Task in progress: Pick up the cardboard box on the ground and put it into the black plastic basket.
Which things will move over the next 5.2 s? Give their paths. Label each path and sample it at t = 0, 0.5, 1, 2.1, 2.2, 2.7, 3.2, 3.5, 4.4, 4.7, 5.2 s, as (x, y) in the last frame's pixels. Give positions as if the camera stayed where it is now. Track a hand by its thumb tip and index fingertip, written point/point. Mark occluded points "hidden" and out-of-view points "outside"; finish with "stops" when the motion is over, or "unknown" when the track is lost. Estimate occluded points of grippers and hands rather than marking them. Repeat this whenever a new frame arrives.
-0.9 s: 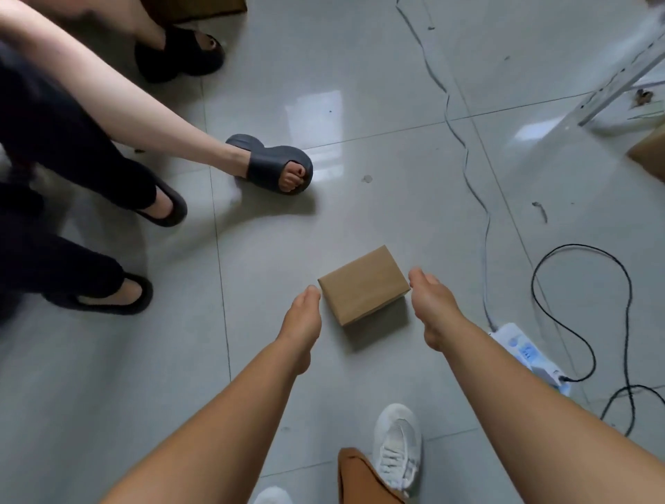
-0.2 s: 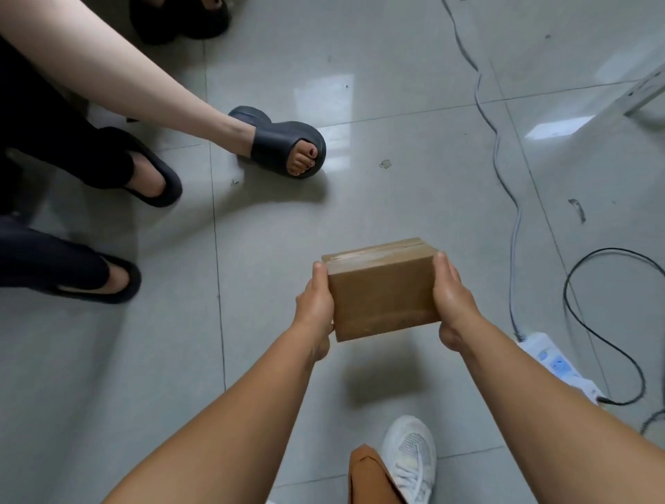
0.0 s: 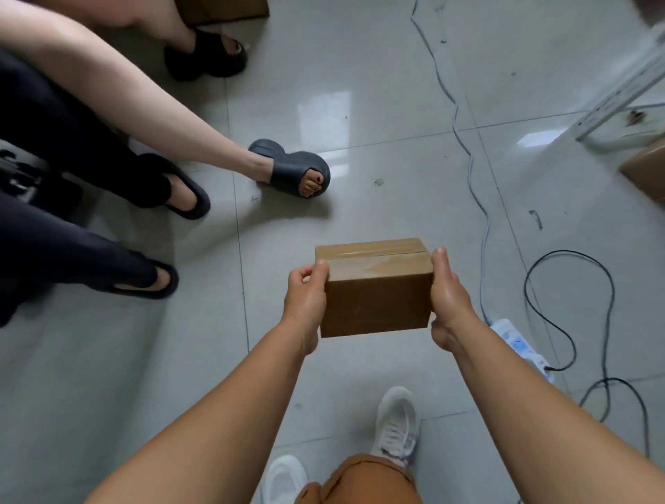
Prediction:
cardboard box marked 2613: (374, 288) (380, 452) hidden hidden hidden hidden hidden hidden hidden hidden hidden
left hand: (319, 259)/(320, 267) (36, 359)/(84, 478) unknown
right hand: (441, 248)/(425, 265) outside/(532, 334) unknown

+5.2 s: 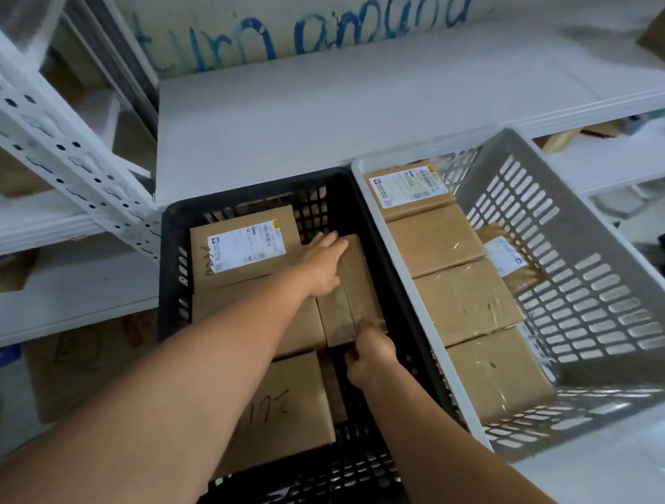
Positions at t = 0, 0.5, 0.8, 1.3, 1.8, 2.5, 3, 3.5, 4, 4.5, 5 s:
cardboard box marked 2613: (347, 291) (338, 276) (330, 259) stops
small taped parcel with white label: (506, 261) (506, 261) (506, 261) (506, 261) (506, 261) (506, 261) (506, 261) (506, 261) (506, 261) (506, 261) (492, 238)
left hand: (337, 276)/(344, 235) (324, 275)/(334, 256) (320, 268)/(327, 240) (322, 344)/(304, 282) (273, 458)/(293, 374) (312, 422)/(282, 359) (479, 364)/(436, 291) (525, 409)/(539, 328) (496, 391)/(515, 323) (501, 386)/(506, 313) (514, 319)/(493, 268)
right hand: (355, 321)/(346, 329) (345, 304)/(337, 306) (335, 283)/(328, 280) (333, 315)/(322, 326) (311, 385)/(298, 397) (344, 360)/(328, 378) (484, 302)/(465, 311) (539, 322)/(527, 337) (515, 323)/(500, 340) (510, 295)/(490, 309) (513, 247)/(487, 256)

